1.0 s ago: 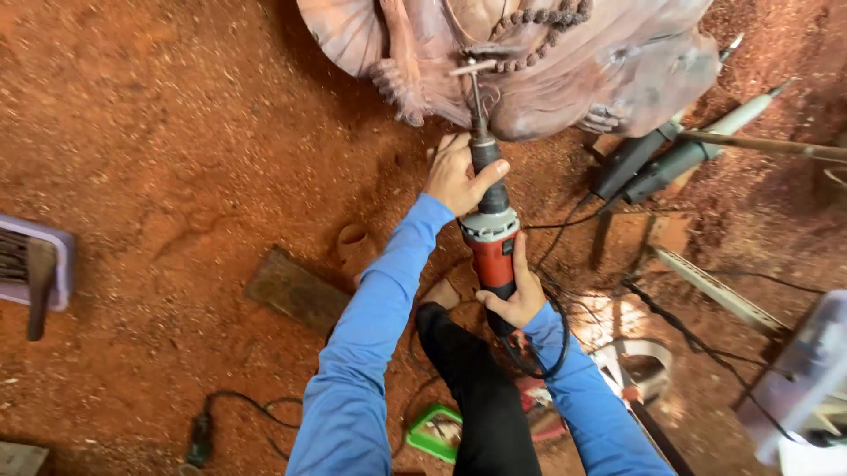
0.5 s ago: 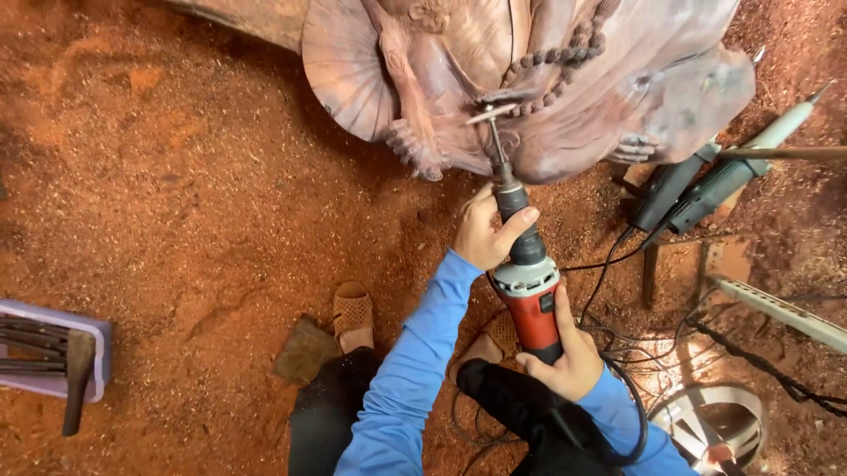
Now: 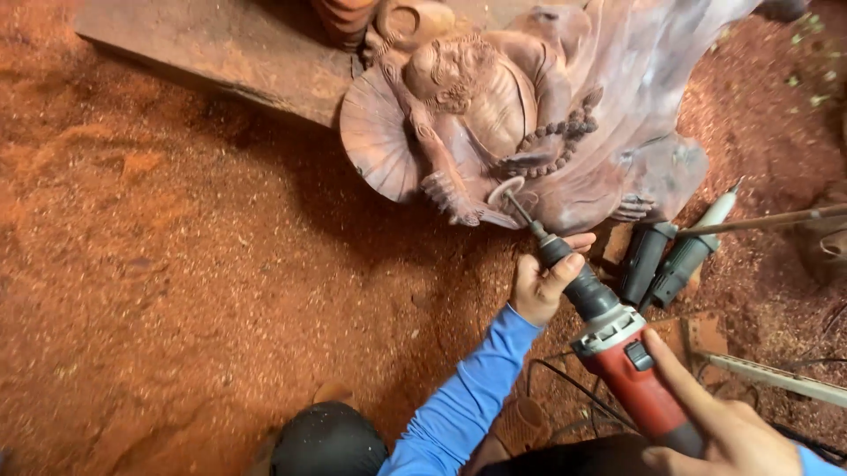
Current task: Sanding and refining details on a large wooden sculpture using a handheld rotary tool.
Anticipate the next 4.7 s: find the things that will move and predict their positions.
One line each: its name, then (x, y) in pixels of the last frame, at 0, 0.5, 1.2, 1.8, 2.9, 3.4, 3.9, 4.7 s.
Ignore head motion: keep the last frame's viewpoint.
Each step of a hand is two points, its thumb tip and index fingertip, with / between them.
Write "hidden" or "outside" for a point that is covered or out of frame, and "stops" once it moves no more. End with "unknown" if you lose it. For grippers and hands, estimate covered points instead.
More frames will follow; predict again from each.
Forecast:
red and black rotary grinder: (609, 332) (592, 339) (592, 329) (628, 311) (652, 289) (625, 333) (582, 349) (581, 352)
left hand: (577, 257)/(590, 241) (561, 258)/(577, 234) (558, 253)/(573, 241) (573, 243)/(590, 241) (581, 234)/(596, 234) (581, 258)/(591, 241) (579, 273)/(580, 247) (580, 276)/(583, 250)
right hand: (651, 451)/(651, 324) outside/(627, 335) outside/(630, 323) (728, 453)/(673, 302) (816, 417)/(691, 275) (688, 474)/(660, 335) outside/(616, 364) outside/(618, 364)

